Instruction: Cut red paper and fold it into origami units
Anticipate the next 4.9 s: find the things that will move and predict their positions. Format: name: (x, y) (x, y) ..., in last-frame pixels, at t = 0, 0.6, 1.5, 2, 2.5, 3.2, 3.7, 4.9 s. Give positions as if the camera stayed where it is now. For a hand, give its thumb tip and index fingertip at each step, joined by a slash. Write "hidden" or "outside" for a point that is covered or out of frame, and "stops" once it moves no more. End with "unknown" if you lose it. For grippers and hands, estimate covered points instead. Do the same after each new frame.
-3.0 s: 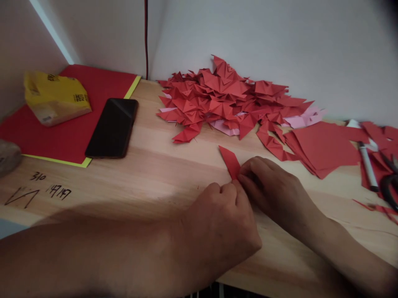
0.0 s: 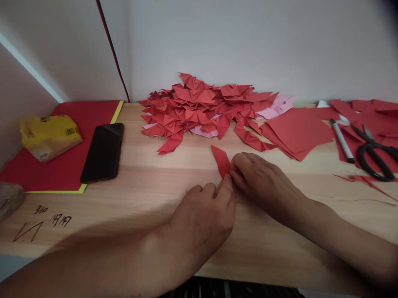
folded red paper origami unit: (223, 165) (229, 164) (232, 169) stops
left hand: (217, 203)/(231, 187) (208, 195)/(222, 186) (228, 179)/(229, 176) (228, 180)/(235, 176) (228, 180)/(233, 177) (213, 190)/(229, 175) (214, 189)/(229, 174) (213, 187)/(224, 175)
right hand: (237, 170)/(238, 178) (241, 165)/(232, 166) (249, 175)/(244, 181) (250, 175)/(242, 181) (248, 178)/(236, 178) (249, 178)/(242, 177) (233, 190)/(226, 171) (249, 179)/(234, 166)

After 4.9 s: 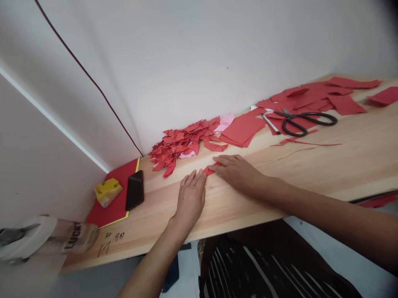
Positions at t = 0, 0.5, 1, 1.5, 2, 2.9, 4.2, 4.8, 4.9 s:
folded red paper origami unit: (210, 171) (210, 170) (208, 171) (210, 171) (208, 174) (208, 175) (209, 181) stops
left hand: (200, 185)/(206, 176) (201, 186)/(207, 175) (203, 185)/(207, 176) (203, 186)/(208, 175) (202, 188)/(207, 179) (203, 187)/(209, 182) (198, 172)/(202, 174) (206, 189)/(211, 186) (206, 188)/(210, 188)
right hand: (219, 171)/(211, 168) (218, 172)/(208, 163) (213, 180)/(208, 170) (208, 188)/(202, 173) (213, 187)/(208, 172) (218, 187)/(213, 172) (218, 180)/(210, 181) (219, 179)/(213, 182) (217, 179)/(214, 181)

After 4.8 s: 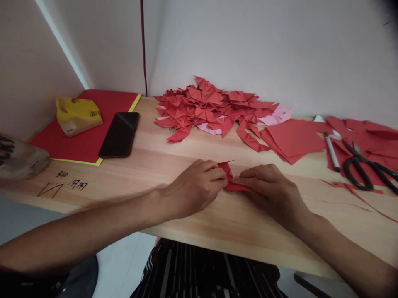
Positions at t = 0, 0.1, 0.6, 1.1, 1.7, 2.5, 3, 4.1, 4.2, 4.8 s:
folded red paper origami unit: (229, 178) (229, 177) (227, 174) (229, 177) (229, 175) (228, 173) stops
left hand: (222, 186)/(227, 185) (221, 185)/(225, 187) (221, 186)/(225, 187) (218, 189)/(226, 187) (220, 191)/(228, 186) (221, 194)/(231, 186) (220, 193)/(231, 185) (220, 195)/(235, 184) (221, 198)/(235, 184) (227, 208)/(234, 186)
right hand: (244, 184)/(234, 182) (242, 182)/(235, 182) (238, 177)/(238, 183) (239, 186)/(234, 187) (237, 177)/(244, 186) (233, 173)/(243, 181) (233, 173)/(243, 180) (232, 170)/(244, 179) (231, 170)/(243, 178) (246, 187)/(235, 180)

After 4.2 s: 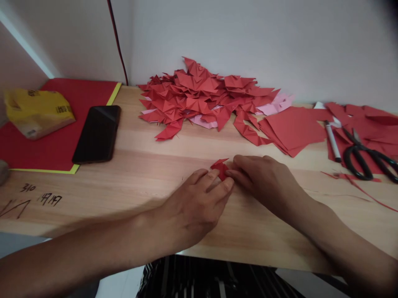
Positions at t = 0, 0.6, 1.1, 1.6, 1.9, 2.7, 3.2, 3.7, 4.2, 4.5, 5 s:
left hand: (220, 201)/(234, 185) (227, 213)/(233, 187) (227, 212)/(235, 191) (223, 207)/(232, 191) (223, 207)/(231, 191) (221, 206)/(230, 193) (221, 201)/(225, 196) (220, 200)/(222, 199) (219, 203)/(221, 200) (219, 204)/(222, 201) (219, 202)/(221, 197)
right hand: (229, 168)/(242, 177) (246, 189)/(234, 181) (248, 191)/(232, 180) (243, 180)/(225, 168) (244, 183)/(224, 168) (241, 192)/(230, 179) (244, 195)/(231, 182) (249, 200)/(229, 185) (235, 189)/(227, 168) (239, 209)/(229, 185) (232, 205)/(225, 184)

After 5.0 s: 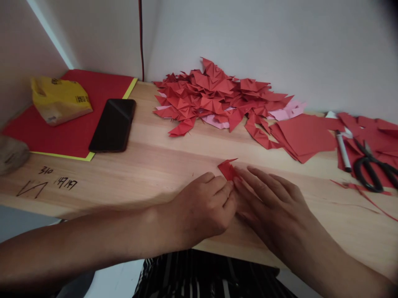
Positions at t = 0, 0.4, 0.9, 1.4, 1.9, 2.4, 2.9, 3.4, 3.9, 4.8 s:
left hand: (230, 199)/(231, 195) (229, 197)/(230, 196) (228, 196)/(230, 195) (228, 193)/(230, 192) (228, 190)/(227, 193) (227, 193)/(227, 194) stops
right hand: (242, 203)/(235, 183) (245, 203)/(231, 188) (242, 189)/(231, 181) (247, 209)/(236, 190) (250, 207)/(236, 189) (250, 211)/(236, 192) (248, 207)/(237, 190) (246, 203)/(233, 190) (246, 195)/(232, 187) (248, 193)/(233, 190)

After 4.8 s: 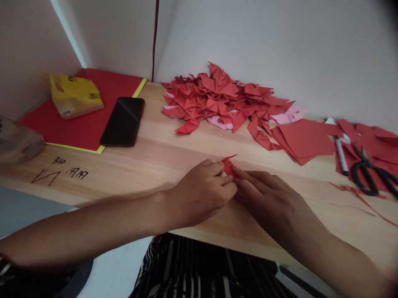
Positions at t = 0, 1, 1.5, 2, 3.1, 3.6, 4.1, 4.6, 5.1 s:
folded red paper origami unit: (229, 168) (229, 172) (234, 165) (245, 153) (246, 157) (253, 155) (253, 155) (253, 154) (256, 157)
left hand: (230, 189)/(227, 190) (221, 159)/(218, 163) (224, 152)/(219, 161) (250, 148)/(241, 149) (248, 160)/(246, 149) (250, 158)/(247, 147) (248, 164)/(249, 150) (245, 161)/(248, 147) (247, 165)/(251, 151)
right hand: (249, 189)/(235, 186) (239, 181)/(236, 156) (248, 176)/(248, 178) (260, 163)/(256, 161) (255, 165)/(256, 167) (254, 160)/(254, 162) (253, 159)/(253, 163) (251, 159)/(248, 161) (251, 160)/(255, 173)

